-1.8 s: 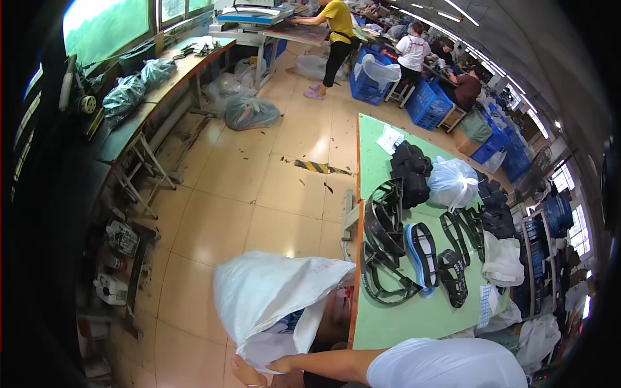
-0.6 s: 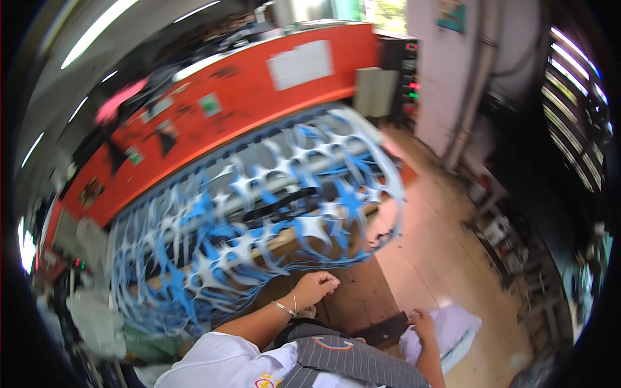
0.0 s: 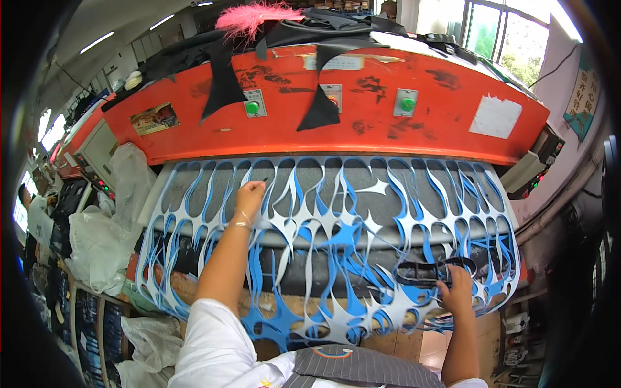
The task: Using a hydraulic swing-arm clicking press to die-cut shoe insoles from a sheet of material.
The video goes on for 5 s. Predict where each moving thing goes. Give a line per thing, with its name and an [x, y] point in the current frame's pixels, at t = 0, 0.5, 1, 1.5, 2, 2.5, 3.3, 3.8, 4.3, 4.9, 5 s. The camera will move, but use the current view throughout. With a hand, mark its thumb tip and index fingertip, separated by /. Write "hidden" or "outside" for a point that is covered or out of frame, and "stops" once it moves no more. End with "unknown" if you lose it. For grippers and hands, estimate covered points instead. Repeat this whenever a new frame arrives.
sole-shaped metal cutting die: [435, 272] [426, 260] [464, 200] [396, 162] [414, 173] [414, 173] [414, 173] [397, 201] [241, 196] [174, 189] [171, 185]
white and blue foam sheet: [325, 223] [342, 224] [345, 211] [338, 214] [351, 214] [343, 226] [332, 222] [317, 211] stops
left hand: [263, 183]/[264, 186] [281, 158]/[276, 162] [268, 198]/[260, 198] [245, 215]/[232, 211] [247, 209]/[231, 216] [250, 221]/[232, 220] [263, 226]/[242, 224] [242, 280]/[233, 266] [151, 290]/[146, 280] [132, 246]/[129, 239] [136, 232]/[136, 227]
right hand: [439, 285]/[450, 268] [423, 283]/[436, 277] [479, 234]/[485, 236] [380, 178]/[386, 179] [434, 188]/[442, 197] [451, 209]/[457, 219] [463, 213]/[468, 222] [392, 219]/[402, 205] [278, 206]/[282, 199] [187, 218]/[204, 201] [183, 215]/[199, 196]

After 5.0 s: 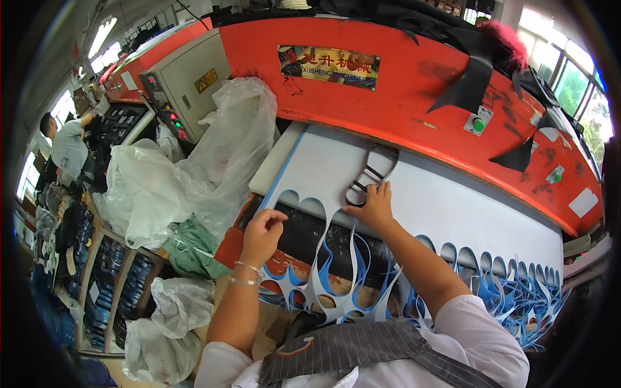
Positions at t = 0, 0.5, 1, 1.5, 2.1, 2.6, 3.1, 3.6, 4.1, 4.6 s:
sole-shaped metal cutting die: [372, 177] [284, 147] [281, 148] [299, 144] [323, 128] [323, 128] [318, 135] [312, 141] [307, 147] [293, 163]
white and blue foam sheet: [422, 223] [374, 199] [366, 198] [384, 192] [435, 206] [436, 196] [436, 196] [409, 192] [403, 204] [387, 220]
left hand: [279, 225]/[282, 217] [276, 191]/[278, 177] [271, 189]/[273, 176] [282, 180]/[284, 167] [285, 161]/[285, 144] [496, 146]/[489, 148] [412, 181]/[401, 187] [383, 230]/[372, 229] [296, 195]/[296, 188] [276, 205]/[274, 204]
right hand: [345, 209]/[370, 190] [290, 189]/[304, 165] [284, 188]/[300, 165] [295, 175]/[309, 154] [336, 155]/[344, 121] [568, 170]/[565, 180] [571, 174]/[568, 188] [519, 119]/[519, 112] [301, 178]/[300, 170] [283, 206]/[283, 202]

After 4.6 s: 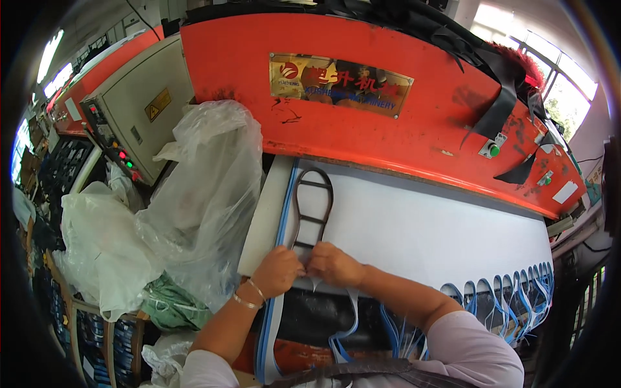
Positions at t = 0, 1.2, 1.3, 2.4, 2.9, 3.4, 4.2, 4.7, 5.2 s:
sole-shaped metal cutting die: [311, 215] [314, 201] stops
white and blue foam sheet: [408, 247] [492, 233] [494, 234] [425, 246] stops
green and yellow hammer: hidden hidden hidden hidden [598, 195] [589, 169] hidden [407, 293] [381, 259]
left hand: [302, 272]/[300, 272] [436, 320]/[433, 318] [461, 322]/[459, 321] [559, 271]/[563, 276] [559, 306]/[560, 308] [541, 359]/[547, 356] unknown
right hand: [312, 272]/[312, 269] [496, 330]/[498, 320] [505, 333]/[506, 324] [562, 271]/[565, 267] [585, 204]/[586, 201] [588, 161]/[588, 164] unknown

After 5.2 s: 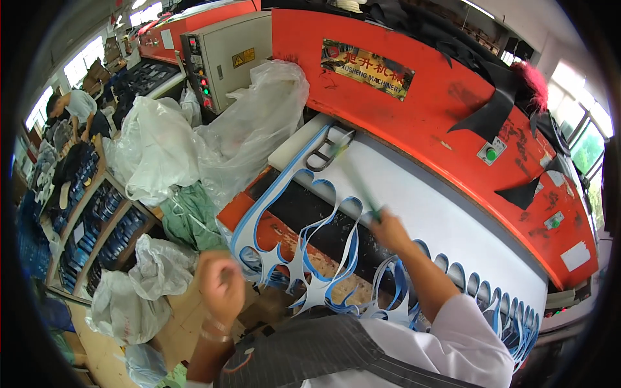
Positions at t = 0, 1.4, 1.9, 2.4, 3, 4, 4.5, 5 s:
sole-shaped metal cutting die: [329, 147] [329, 147] [316, 153] [329, 145] [328, 139] [325, 146] [350, 180] [341, 156]
green and yellow hammer: [354, 179] [371, 198] [332, 258] [312, 264] stops
left hand: [234, 270]/[233, 269] [238, 160]/[240, 150] [287, 171]/[284, 163] [294, 171]/[292, 164] [296, 153]/[294, 149] [307, 159]/[305, 140] [327, 140]/[331, 134] [318, 146]/[327, 138]
right hand: [376, 220]/[379, 220] [327, 226]/[338, 223] [335, 280]/[346, 275] [299, 170]/[297, 163] [304, 159]/[301, 153] [314, 135]/[314, 131] [352, 147]/[360, 151] [316, 181]/[340, 164]

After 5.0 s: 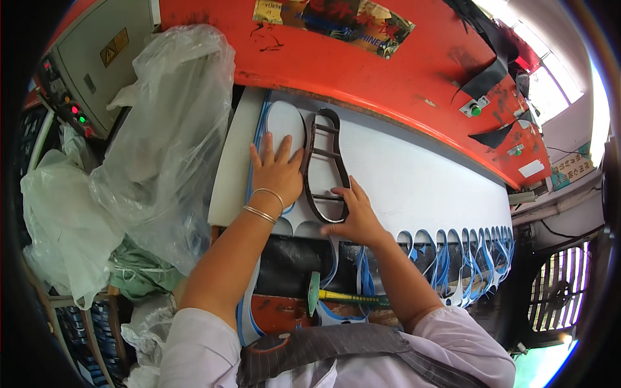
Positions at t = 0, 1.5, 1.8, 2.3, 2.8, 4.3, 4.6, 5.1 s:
sole-shaped metal cutting die: [325, 166] hidden hidden hidden [397, 165] [346, 197] [337, 201] [340, 199]
white and blue foam sheet: [393, 204] [393, 204] [393, 204] [433, 184] [426, 189] [401, 211] stops
green and yellow hammer: [344, 297] [344, 297] [344, 297] [344, 297] [392, 198] [383, 203] [404, 209] [394, 291]
left hand: [297, 171]/[303, 152] [497, 127]/[489, 125] [450, 181]/[441, 185] [434, 222]/[421, 225] [425, 295]/[413, 287] [352, 238]/[332, 242] [347, 240]/[328, 242] [346, 241]/[329, 241]
right hand: [324, 227]/[339, 186] [533, 142]/[526, 151] [532, 146]/[527, 152] [446, 165]/[445, 155] [444, 240]/[428, 225] [401, 211]/[403, 210] [410, 232]/[412, 237] [350, 209]/[330, 183]

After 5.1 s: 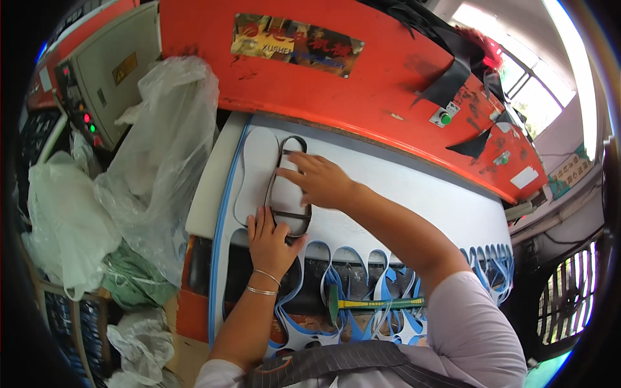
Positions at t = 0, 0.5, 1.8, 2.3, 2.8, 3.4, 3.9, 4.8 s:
sole-shaped metal cutting die: [290, 189] [300, 185] [324, 180] [338, 181] [383, 142] hidden hidden [349, 163]
white and blue foam sheet: [369, 218] [369, 218] [369, 218] [386, 219] [432, 177] [432, 177] [433, 217] [367, 216]
left hand: [303, 237]/[285, 234] [305, 233]/[271, 195] [298, 163]/[300, 150] [307, 159]/[307, 146] [447, 153]/[443, 153] [427, 218]/[416, 223] [417, 242]/[405, 248] [348, 216]/[335, 209]
right hand: [307, 206]/[286, 178] [286, 178]/[282, 173] [321, 234]/[332, 201] [330, 225]/[342, 194] [505, 161]/[508, 160] [535, 181]/[536, 180] [453, 170]/[459, 162] [352, 214]/[350, 210]

